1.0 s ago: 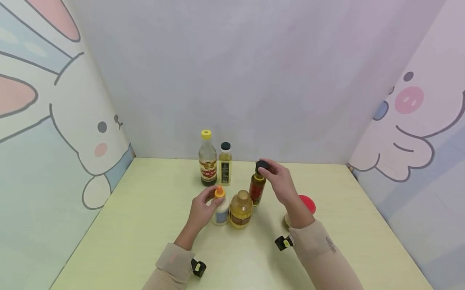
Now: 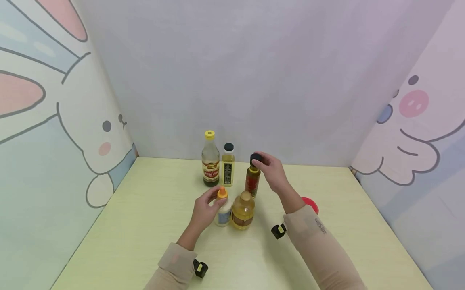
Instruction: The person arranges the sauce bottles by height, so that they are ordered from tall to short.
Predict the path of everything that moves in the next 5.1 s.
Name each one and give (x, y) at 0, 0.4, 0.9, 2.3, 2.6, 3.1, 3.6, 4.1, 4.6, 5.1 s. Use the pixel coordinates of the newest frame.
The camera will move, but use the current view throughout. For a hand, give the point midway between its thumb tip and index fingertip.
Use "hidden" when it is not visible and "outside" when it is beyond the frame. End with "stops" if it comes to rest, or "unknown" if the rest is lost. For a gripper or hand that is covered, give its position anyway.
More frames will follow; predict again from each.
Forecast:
small dark oil bottle with black cap and red label: (253, 176) (250, 175) (247, 172) (242, 170) stops
right hand: (254, 158) (251, 155) (248, 154) (243, 151) (242, 150) (242, 151) (242, 151) (242, 151) (246, 151) (258, 154)

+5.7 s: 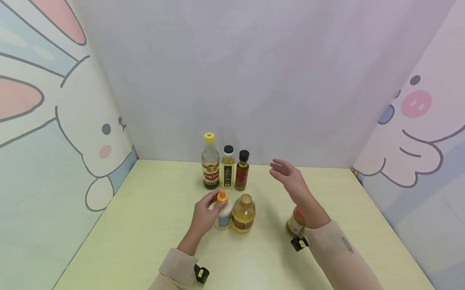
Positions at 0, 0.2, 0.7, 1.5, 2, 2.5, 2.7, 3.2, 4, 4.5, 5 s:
white squeeze bottle with orange cap: (222, 212) (222, 212) (222, 212) (222, 212) (222, 212) (222, 212) (223, 212) (222, 212) (224, 196) (233, 184) (243, 176)
left hand: (223, 198) (223, 198) (223, 198) (223, 198) (224, 198) (224, 198) (223, 198) (221, 197) (224, 180) (235, 167) (245, 159)
right hand: (272, 166) (279, 170) (289, 180) (305, 200) (308, 208) (308, 210) stops

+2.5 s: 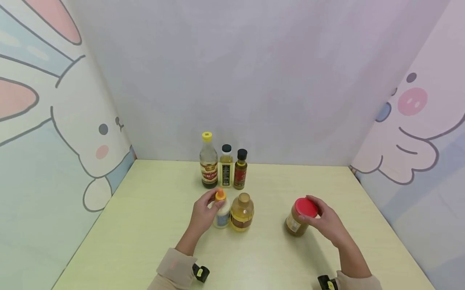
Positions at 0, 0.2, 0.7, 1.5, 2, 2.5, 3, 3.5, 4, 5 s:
white squeeze bottle with orange cap: (221, 211) (221, 211) (220, 211) (223, 195) (231, 182) (241, 175) (250, 172) (258, 175) stops
left hand: (222, 197) (222, 196) (220, 196) (222, 179) (232, 166) (243, 158) (255, 156) (262, 160) stops

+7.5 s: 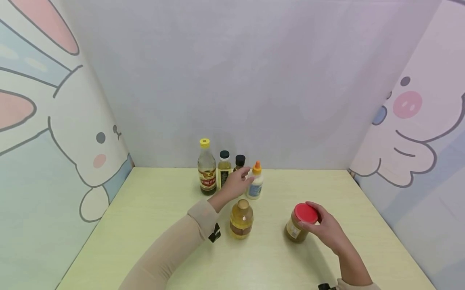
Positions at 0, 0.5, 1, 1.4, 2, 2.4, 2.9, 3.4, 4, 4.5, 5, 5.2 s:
brown sauce jar with red lid: (300, 222) (300, 222) (300, 222) (300, 222) (300, 222) (300, 222) (300, 222) (300, 223) (298, 217) (293, 205) (287, 199) (284, 198)
left hand: (253, 173) (252, 177) (250, 183) (250, 189) (248, 198) (248, 203) stops
right hand: (305, 215) (305, 215) (305, 215) (305, 215) (305, 215) (306, 215) (306, 215) (305, 216) (303, 210) (298, 197) (291, 191) (288, 189)

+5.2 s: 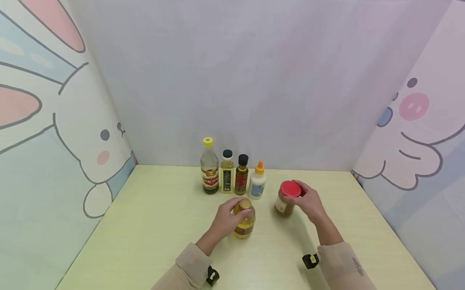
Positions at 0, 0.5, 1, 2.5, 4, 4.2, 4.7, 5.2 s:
brown sauce jar with red lid: (287, 198) (281, 193) (278, 188) (276, 187) (279, 186) (284, 186) (291, 188) (296, 189)
right hand: (291, 190) (284, 185) (282, 180) (280, 177) (284, 176) (288, 176) (297, 178) (302, 180)

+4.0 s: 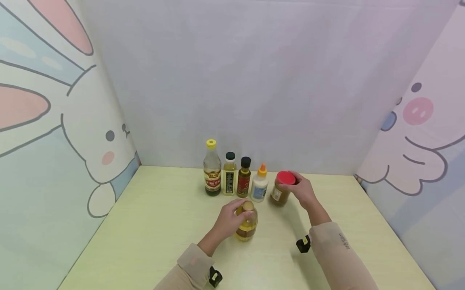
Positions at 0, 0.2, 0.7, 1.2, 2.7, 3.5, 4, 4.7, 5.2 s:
round golden oil bottle: (246, 222) (246, 222) (246, 222) (247, 221) (266, 203) (275, 195) (278, 192) stops
brown sauce jar with red lid: (282, 188) (286, 189) (294, 191) (299, 193) stops
left hand: (252, 207) (252, 207) (251, 207) (251, 207) (275, 190) (284, 179) (289, 178) stops
right hand: (286, 179) (290, 179) (299, 181) (304, 183) stops

